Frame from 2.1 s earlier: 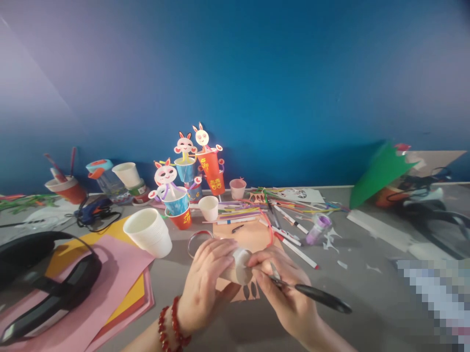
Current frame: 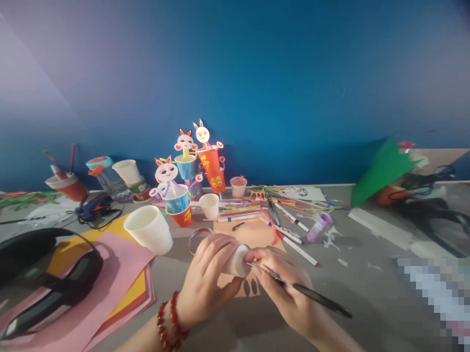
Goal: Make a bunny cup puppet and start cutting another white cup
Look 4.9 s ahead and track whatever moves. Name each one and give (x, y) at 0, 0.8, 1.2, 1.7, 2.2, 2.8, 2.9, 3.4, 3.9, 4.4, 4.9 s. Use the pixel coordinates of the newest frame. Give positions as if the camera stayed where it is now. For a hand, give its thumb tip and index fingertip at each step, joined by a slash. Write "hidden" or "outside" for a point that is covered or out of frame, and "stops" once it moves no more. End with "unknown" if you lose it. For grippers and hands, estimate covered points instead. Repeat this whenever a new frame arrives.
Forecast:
white paper cup with faint red stripes: (236, 260) (240, 259) (243, 259) (241, 283) (228, 289) (213, 266) (211, 264) (212, 274) (206, 302) (206, 310) (206, 311)
black-handled scissors: (294, 286) (283, 258) (283, 257) (305, 264) (276, 281) (248, 266) (246, 263) (247, 268) (273, 277) (275, 282) (275, 282)
left hand: (235, 269)/(241, 246) (233, 267)/(244, 255) (235, 268)/(247, 258) (237, 287)/(246, 253) (216, 271)/(241, 252) (198, 249)/(218, 235) (196, 248)/(216, 236) (196, 261)/(220, 240) (203, 285)/(234, 277) (205, 290)/(237, 291) (205, 289)/(235, 296)
right hand: (259, 269)/(253, 276) (260, 253)/(266, 270) (262, 251)/(269, 268) (272, 250)/(265, 244) (249, 268)/(248, 253) (253, 263)/(244, 257) (252, 271)/(242, 256) (241, 281)/(246, 277) (288, 285)/(286, 280) (285, 288)/(295, 292) (284, 289)/(297, 294)

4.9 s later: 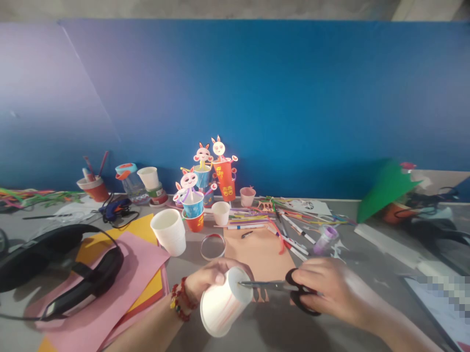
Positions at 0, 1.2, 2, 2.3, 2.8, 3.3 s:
white paper cup with faint red stripes: (225, 302) (250, 283) (250, 297) (249, 300) (248, 302) (247, 308)
black-handled scissors: (285, 286) (308, 296) (307, 291) (308, 291) (306, 292) (306, 296)
left hand: (226, 282)/(250, 292) (255, 314)/(256, 263) (250, 320)/(257, 269) (247, 321)/(259, 272) (243, 316)/(258, 273) (240, 321)/(260, 277)
right hand: (294, 293)/(306, 298) (326, 303)/(338, 311) (324, 298)/(338, 305) (322, 291)/(339, 303) (318, 289)/(336, 302) (317, 298)/(337, 306)

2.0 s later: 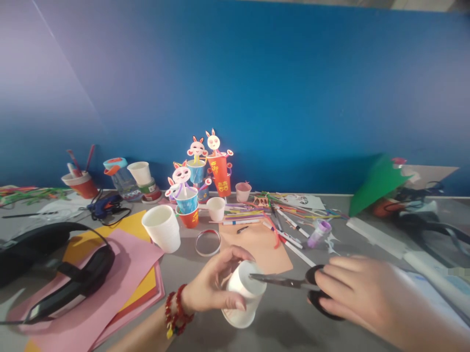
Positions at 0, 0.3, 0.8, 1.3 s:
white paper cup with faint red stripes: (245, 292) (244, 296) (242, 298) (242, 304)
left hand: (244, 316)/(252, 265) (241, 317)/(254, 267) (238, 312)/(253, 269) (234, 317)/(255, 273)
right hand: (317, 292)/(331, 297) (316, 285)/(332, 295) (312, 282)/(328, 294) (311, 291)/(329, 297)

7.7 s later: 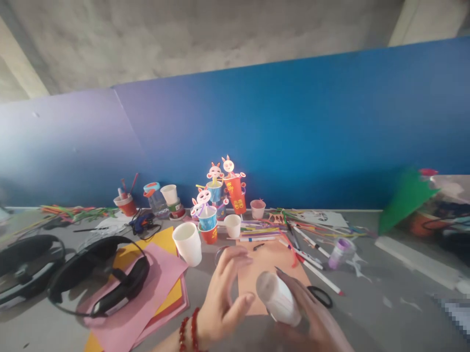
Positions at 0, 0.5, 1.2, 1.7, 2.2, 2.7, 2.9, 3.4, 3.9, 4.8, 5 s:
white paper cup with faint red stripes: (278, 298) (260, 269) (257, 275) (242, 266) (237, 259) (240, 264) (241, 268) (244, 273) (246, 271) (256, 279) (255, 278)
black-handled scissors: (316, 292) (316, 292) (316, 292) (316, 292) (296, 289) (292, 279) (283, 272) (283, 262) (283, 254) (290, 267) (290, 273)
right hand: (282, 320)/(276, 276) (269, 285)/(268, 250) (277, 269)/(272, 251) (299, 264)/(296, 268) (318, 294)/(305, 291) (304, 286)/(285, 268) (295, 281)/(283, 268) (293, 270)/(286, 256) (298, 269)/(288, 263) (286, 283)/(277, 286) (279, 286)/(274, 291)

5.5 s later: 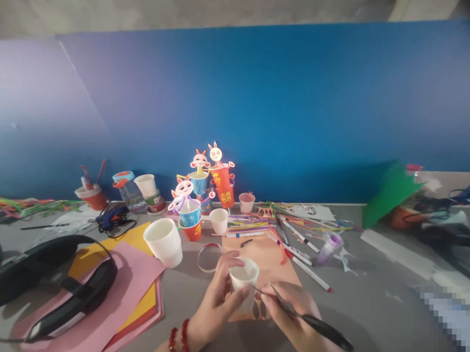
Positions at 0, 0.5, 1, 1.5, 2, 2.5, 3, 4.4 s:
white paper cup with faint red stripes: (244, 279) (246, 280) (243, 297) (241, 300) (241, 300) (240, 270) (241, 269) (248, 275)
black-handled scissors: (297, 315) (293, 313) (296, 333) (298, 322) (299, 323) (293, 306) (295, 320) (303, 317)
left hand: (246, 285)/(246, 268) (248, 284)/(250, 286) (250, 284)/(254, 293) (249, 282)/(251, 291) (248, 285)/(250, 292) (244, 286)/(253, 290) (246, 280)/(245, 289) (250, 281)/(250, 290)
right hand: (265, 295)/(264, 309) (263, 292)/(266, 312) (263, 304)/(255, 311) (265, 299)/(260, 316) (264, 300)/(261, 316) (263, 288)/(258, 307) (264, 292)/(262, 307) (267, 292)/(266, 311)

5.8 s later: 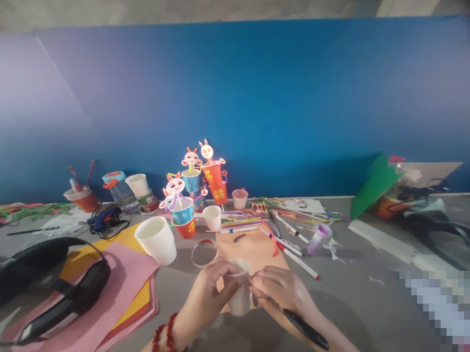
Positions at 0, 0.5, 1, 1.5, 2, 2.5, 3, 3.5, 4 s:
white paper cup with faint red stripes: (238, 289) (235, 310) (235, 278) (247, 259) (250, 259) (251, 257) (249, 257) (244, 253) (240, 253)
black-handled scissors: (285, 313) (288, 328) (286, 304) (287, 307) (284, 294) (282, 294) (280, 301) (282, 293) (283, 299)
left hand: (242, 276)/(238, 287) (243, 284)/(236, 292) (240, 282)/(235, 290) (239, 281)/(244, 285) (244, 280)/(243, 288) (243, 280)/(244, 288) (240, 270)/(239, 276) (243, 275)/(240, 277) (243, 276)/(247, 269)
right hand: (255, 287)/(251, 295) (253, 288)/(249, 297) (253, 287)/(255, 304) (257, 284)/(257, 299) (255, 278)/(254, 298) (253, 278)/(255, 298) (253, 282)/(253, 300) (253, 277)/(254, 296) (255, 277)/(255, 294)

